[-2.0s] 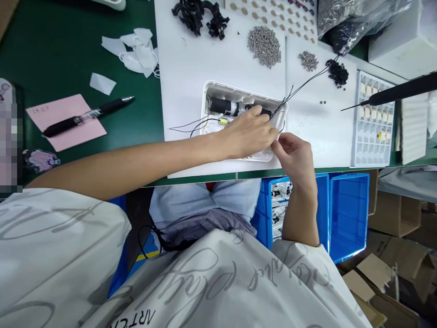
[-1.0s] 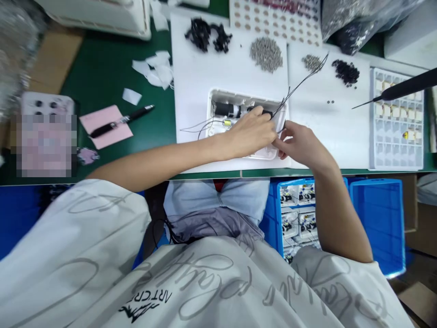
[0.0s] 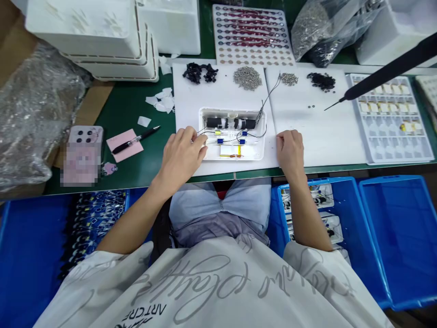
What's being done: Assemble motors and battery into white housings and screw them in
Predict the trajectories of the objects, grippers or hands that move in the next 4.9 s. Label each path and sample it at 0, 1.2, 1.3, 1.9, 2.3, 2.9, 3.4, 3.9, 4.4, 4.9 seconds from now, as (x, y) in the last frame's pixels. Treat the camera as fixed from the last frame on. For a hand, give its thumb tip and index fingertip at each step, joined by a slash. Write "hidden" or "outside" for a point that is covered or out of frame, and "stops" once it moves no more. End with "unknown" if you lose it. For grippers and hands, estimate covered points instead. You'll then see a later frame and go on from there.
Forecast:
left hand: (202, 145)/(205, 142) (219, 143)/(219, 134) (219, 143)/(221, 130) (218, 145)/(216, 136) (214, 142)/(206, 145) (217, 145)/(210, 147) (215, 142)/(215, 144) (215, 143)/(215, 143) (217, 143)/(214, 147) (214, 142)/(212, 146)
right hand: (279, 138)/(276, 140) (223, 139)/(221, 141) (217, 139)/(216, 141) (213, 142)/(217, 142) (211, 142)/(219, 142) (212, 143)/(219, 145) (214, 143)/(222, 144) (212, 141)/(227, 146) (209, 144)/(226, 147) (212, 145)/(228, 148)

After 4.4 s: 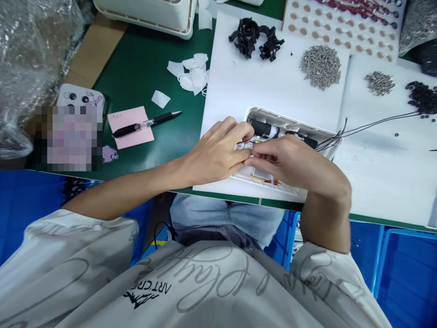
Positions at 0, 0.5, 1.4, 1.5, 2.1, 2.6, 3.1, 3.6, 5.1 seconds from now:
white housing with motors, battery and wires: (285, 152) (286, 153) (284, 154) (281, 153) (282, 155) (283, 156) (280, 156) (279, 159) (272, 166)
left hand: (253, 160)/(244, 160) (249, 157)/(243, 158) (240, 152)/(239, 152) (238, 151)/(238, 152) (236, 151)/(245, 126) (239, 152)/(250, 131) (240, 151)/(258, 127) (244, 151)/(254, 121) (249, 118)/(262, 103)
right hand: (244, 161)/(264, 168) (246, 161)/(265, 170) (245, 157)/(247, 157) (244, 156)/(247, 158) (245, 153)/(249, 157) (243, 153)/(250, 155) (257, 138)/(253, 142) (287, 107)/(270, 108) (268, 112)/(268, 113)

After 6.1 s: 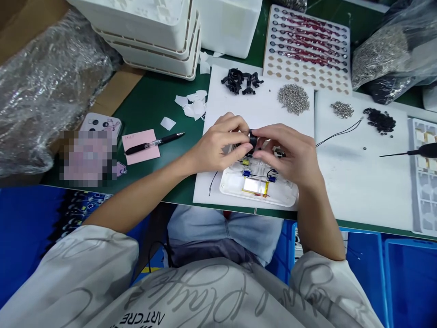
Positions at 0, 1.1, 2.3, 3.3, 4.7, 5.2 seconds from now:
black electric screwdriver: (427, 150) (427, 150) (427, 150) (427, 150) (427, 150) outside
black plastic motor clamp: (253, 140) (240, 151) (239, 150) (243, 152) (253, 155) (253, 155)
left hand: (251, 146)/(245, 153) (243, 157)/(239, 149) (243, 154)/(241, 148) (243, 155)/(237, 148) (253, 158)/(238, 148) (247, 155)/(238, 147)
right hand: (252, 151)/(248, 135) (248, 163)/(250, 157) (250, 161)/(252, 159) (253, 159)/(252, 156) (331, 155)/(331, 141) outside

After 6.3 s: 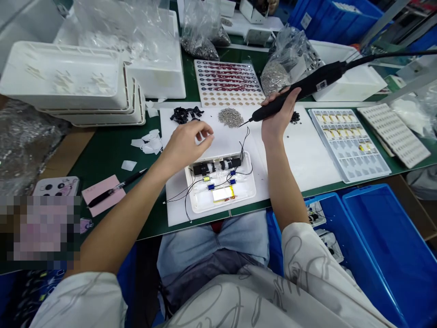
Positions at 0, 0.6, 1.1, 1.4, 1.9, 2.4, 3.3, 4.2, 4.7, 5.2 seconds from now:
black electric screwdriver: (302, 89) (299, 91) (307, 93) (306, 93) (307, 92) (308, 95) (294, 98) (286, 97) (279, 108) (276, 109)
left hand: (213, 137)/(213, 138) (230, 131)/(231, 135) (233, 123)/(230, 126) (229, 142)/(229, 146) (234, 125)/(232, 130) (224, 142)/(225, 145) (225, 134)/(225, 135) (225, 128)/(222, 134) (233, 126)/(228, 136) (230, 130)/(229, 137)
right hand: (304, 90)/(275, 90) (304, 90)/(277, 95) (306, 90)/(285, 97) (308, 92)/(282, 97) (310, 91)/(281, 97) (308, 92)/(280, 99) (306, 94)/(291, 89) (310, 90)/(286, 93) (321, 101)/(299, 94) (319, 102)/(298, 92)

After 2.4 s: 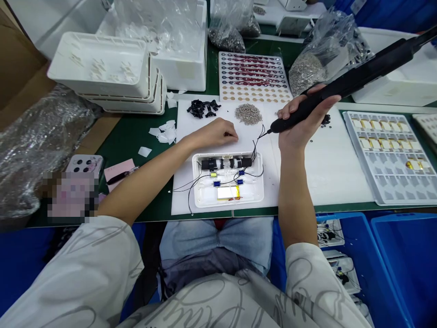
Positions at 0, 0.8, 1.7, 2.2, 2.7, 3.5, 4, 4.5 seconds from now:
black electric screwdriver: (345, 85) (340, 90) (338, 88) (334, 103) (332, 103) (325, 104) stops
left hand: (236, 139)/(238, 143) (238, 131)/(238, 132) (239, 124)/(235, 130) (248, 123)/(241, 133) (245, 126)/(242, 135) (248, 126)/(241, 135) (248, 124)/(242, 135) (252, 120)/(244, 135)
right hand: (345, 87)/(308, 95) (343, 90)/(323, 83) (348, 85)/(316, 88) (362, 99)/(333, 88) (359, 100)/(332, 86) (353, 98)/(332, 86) (356, 100)/(333, 85) (352, 102)/(330, 86)

